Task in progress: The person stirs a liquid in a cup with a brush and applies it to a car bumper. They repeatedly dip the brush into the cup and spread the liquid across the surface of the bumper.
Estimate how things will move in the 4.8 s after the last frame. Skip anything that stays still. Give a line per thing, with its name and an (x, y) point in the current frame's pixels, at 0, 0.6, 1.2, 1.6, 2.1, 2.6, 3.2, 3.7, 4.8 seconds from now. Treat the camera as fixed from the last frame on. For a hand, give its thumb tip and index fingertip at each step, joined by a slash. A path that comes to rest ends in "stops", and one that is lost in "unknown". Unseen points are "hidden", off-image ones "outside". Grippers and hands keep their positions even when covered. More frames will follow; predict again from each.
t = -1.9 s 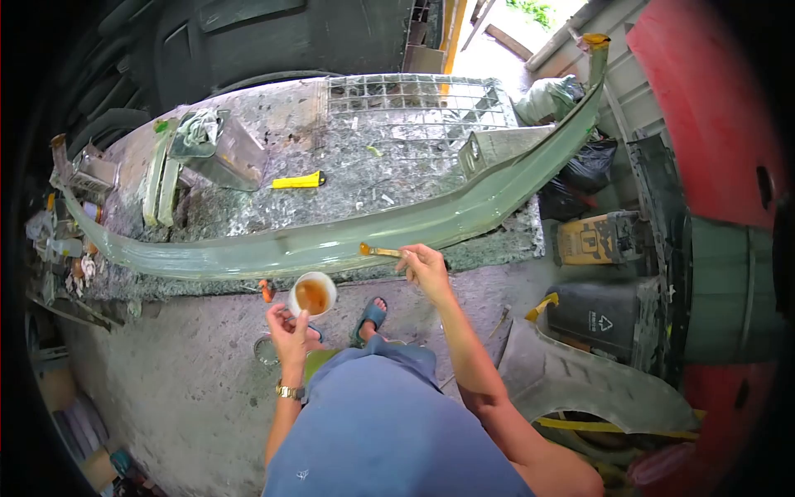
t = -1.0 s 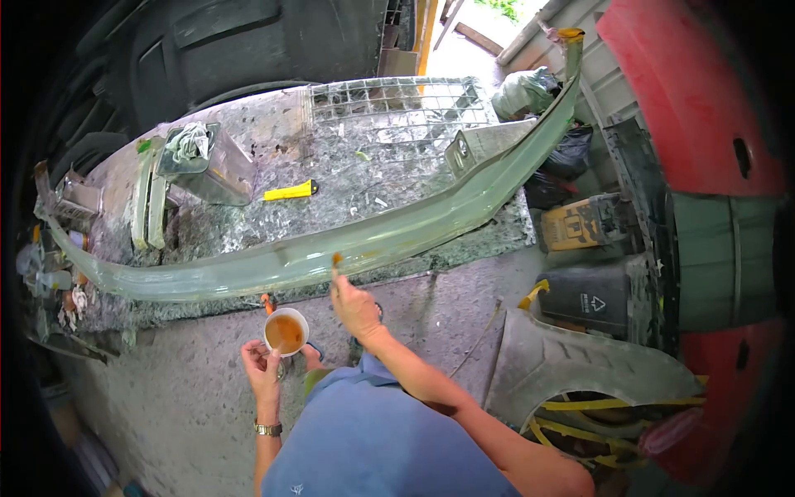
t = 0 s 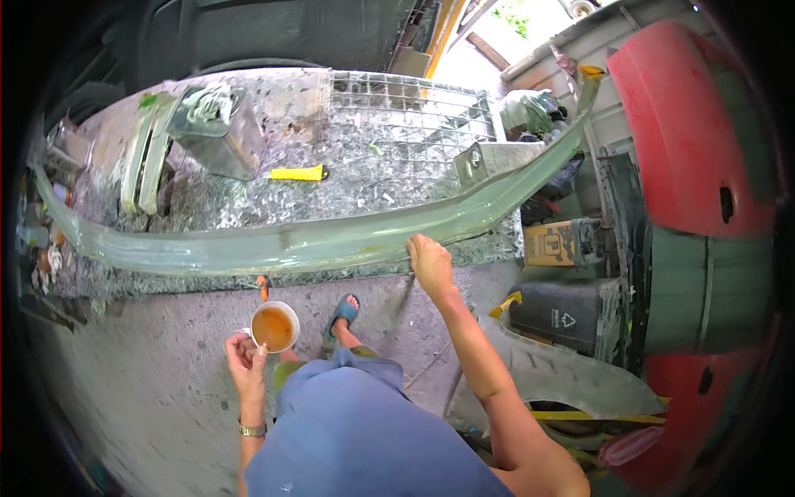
white plastic cup: (275, 327) (230, 352) (222, 349) (258, 337) (275, 332) (223, 345) (202, 347) (186, 342) (155, 355)
small paintbrush: (409, 247) (293, 258) (351, 249) (453, 232) (494, 224) (342, 262) (374, 253) (272, 275) hidden
left hand: (261, 347)/(245, 336) (225, 374)/(209, 363) (216, 374)/(204, 364) (246, 361)/(233, 351) (262, 354)/(247, 343) (211, 366)/(198, 353) (189, 368)/(178, 354) (174, 363)/(165, 350) (151, 376)/(144, 366)
right hand: (410, 243)/(413, 242) (286, 238)/(295, 243) (361, 229)/(360, 234) (466, 214)/(464, 223) (493, 231)/(495, 225) (335, 275)/(340, 264) (387, 262)/(386, 257) (280, 283)/(282, 277) (197, 256)/(204, 259)

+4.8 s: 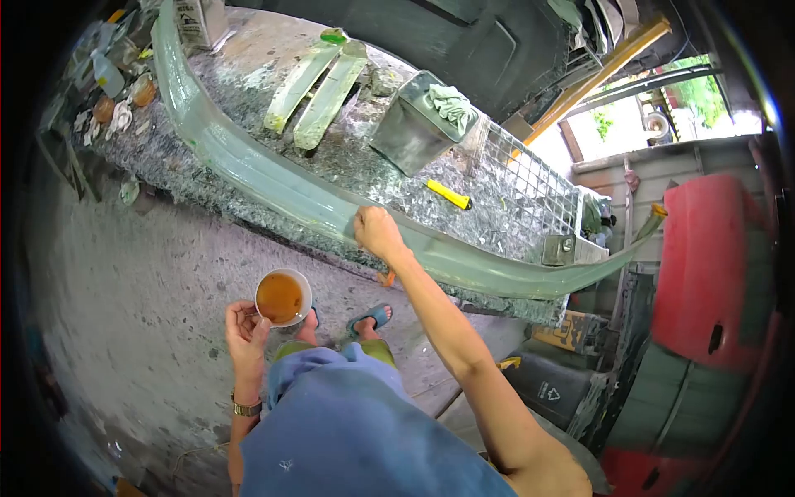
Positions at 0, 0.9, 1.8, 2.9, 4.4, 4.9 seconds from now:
white plastic cup: (283, 297) (357, 264) (191, 173) (150, 152) (114, 153) (115, 149)
small paintbrush: hidden (474, 265) (194, 171) (212, 121) (191, 102) (178, 87)
left hand: (267, 318)/(251, 302) (339, 281)/(321, 267) (176, 188)/(166, 172) (133, 155)/(133, 145) (100, 154)/(103, 147) (100, 150)/(105, 143)
right hand: (361, 220)/(364, 225) (494, 279)/(488, 274) (211, 180)/(215, 173) (210, 139)/(215, 142) (184, 120)/(188, 124) (174, 102)/(179, 104)

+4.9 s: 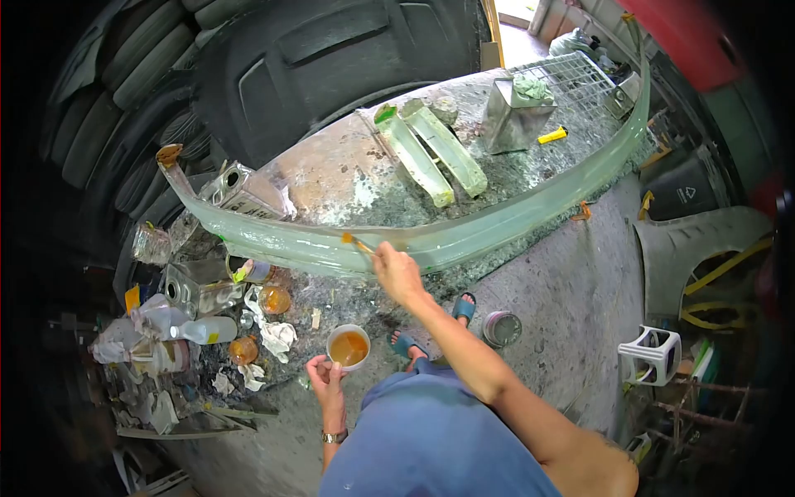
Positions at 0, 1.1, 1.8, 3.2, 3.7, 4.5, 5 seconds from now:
white plastic cup: (348, 347) (365, 337) (360, 338) (453, 261) (422, 269) (384, 301) (423, 285)
small paintbrush: (363, 247) (430, 250) (396, 256) (493, 252) (532, 216) (431, 245) (530, 209)
left hand: (336, 363)/(325, 357) (352, 352)/(340, 347) (347, 352)/(337, 348) (446, 275)/(420, 262) (411, 280)/(394, 277) (370, 313)/(355, 309) (410, 294)/(393, 291)
right hand: (377, 258)/(383, 255) (445, 251)/(448, 252) (402, 271)/(411, 263) (511, 257)/(511, 259) (535, 227)/(534, 230) (432, 265)/(440, 262) (539, 217)/(545, 217)

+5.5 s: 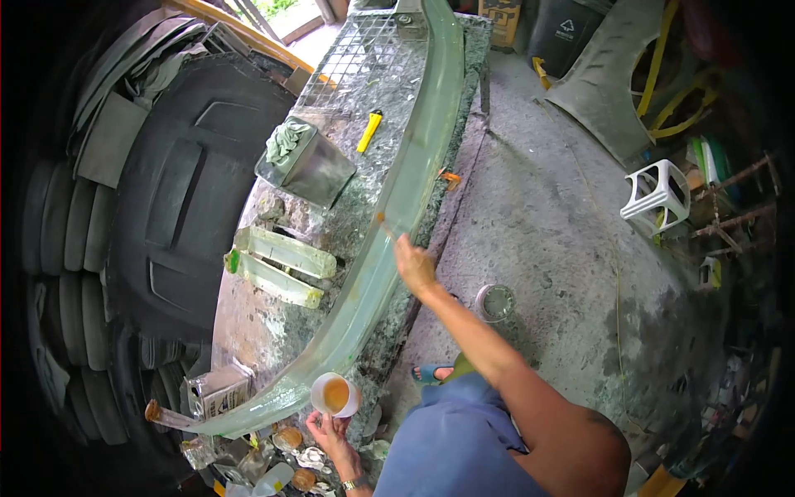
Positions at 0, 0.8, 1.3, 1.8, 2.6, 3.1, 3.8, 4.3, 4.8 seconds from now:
white plastic cup: (334, 395) (337, 392) (336, 398) (334, 421) (339, 421) (340, 419) (347, 399) (341, 404) (337, 402)
small paintbrush: (389, 229) (398, 205) (371, 278) (346, 310) (378, 247) (340, 334) (395, 210) (378, 250) (393, 210)
left hand: (323, 415)/(318, 412) (327, 413)/(322, 411) (324, 418)/(319, 415) (330, 441)/(323, 438) (334, 440)/(330, 438) (334, 437)/(331, 436) (336, 420)/(332, 419) (331, 425)/(328, 422) (329, 423)/(326, 421)
right hand: (397, 249)/(401, 243) (412, 208)/(418, 206) (391, 276)/(393, 271) (353, 328)/(358, 321) (392, 244)/(396, 240) (357, 340)/(357, 335) (408, 210)/(412, 205) (384, 262)/(385, 253) (398, 210)/(402, 213)

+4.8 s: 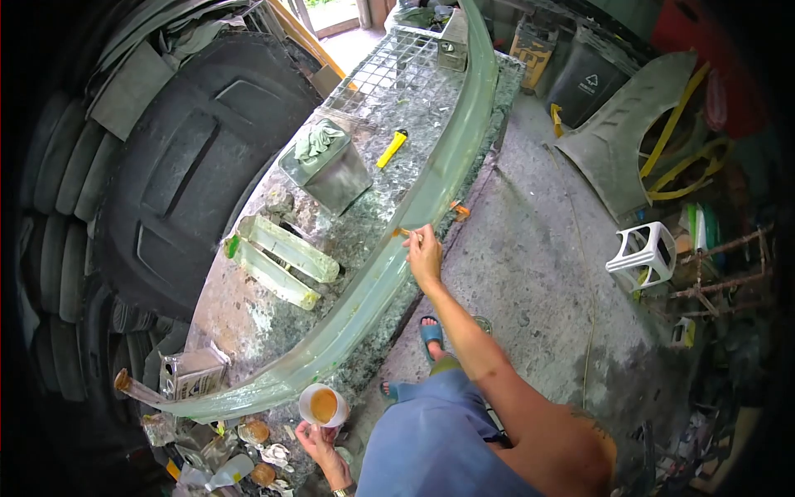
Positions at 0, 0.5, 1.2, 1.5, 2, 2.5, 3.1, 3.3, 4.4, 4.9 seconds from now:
white plastic cup: (323, 405) (321, 404) (324, 418) (329, 417) (327, 433) (329, 424) (334, 403) (332, 405) (321, 408) (322, 423)
small paintbrush: (407, 232) (396, 248) (347, 317) (407, 239) (307, 362) (368, 288) (412, 231) (407, 233) (326, 395) (340, 345)
left hand: (313, 424)/(308, 422) (311, 424)/(306, 422) (317, 437)/(314, 435) (322, 435)/(319, 434) (325, 452)/(321, 451) (324, 443)/(321, 442) (327, 424)/(323, 423) (325, 424)/(322, 424) (327, 424)/(310, 425) (324, 440)/(313, 442)
right hand: (413, 233)/(415, 237) (395, 264)/(399, 263) (357, 312)/(359, 309) (415, 237)/(419, 236) (321, 352)/(323, 352) (377, 283)/(382, 282) (416, 234)/(422, 234) (415, 241)/(418, 239) (332, 385)/(336, 385) (350, 340)/(354, 342)

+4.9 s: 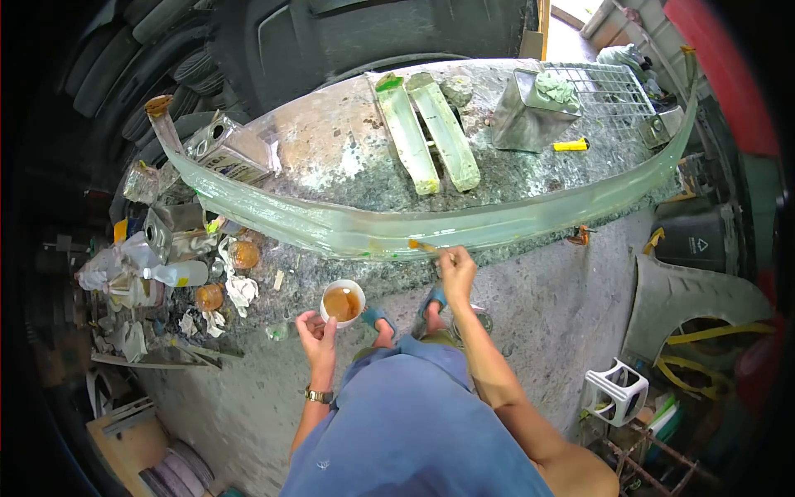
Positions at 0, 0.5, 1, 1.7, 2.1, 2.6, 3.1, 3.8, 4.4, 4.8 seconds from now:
white plastic cup: (343, 302) (336, 307) (347, 306) (353, 300) (344, 302) (339, 300) (349, 302) (321, 315) (354, 301) (368, 303)
small paintbrush: (427, 247) (383, 248) (427, 238) (505, 234) (409, 263) (396, 243) (511, 239) (381, 248) (493, 234) (479, 229)
left hand: (333, 320)/(314, 312) (326, 324)/(310, 316) (335, 322)/(321, 316) (338, 317)/(326, 311) (329, 319)/(319, 314) (326, 316)/(317, 312) (334, 318)/(325, 315) (307, 331)/(300, 328) (339, 315)/(332, 313) (356, 321)/(344, 318)
right hand: (442, 251)/(442, 256) (399, 253)/(397, 247) (445, 242)/(442, 237) (513, 231)/(510, 228) (425, 271)/(424, 266) (412, 251)/(411, 243) (510, 247)/(512, 245) (392, 244)/(392, 245) (505, 224)/(507, 227) (485, 229)/(484, 229)

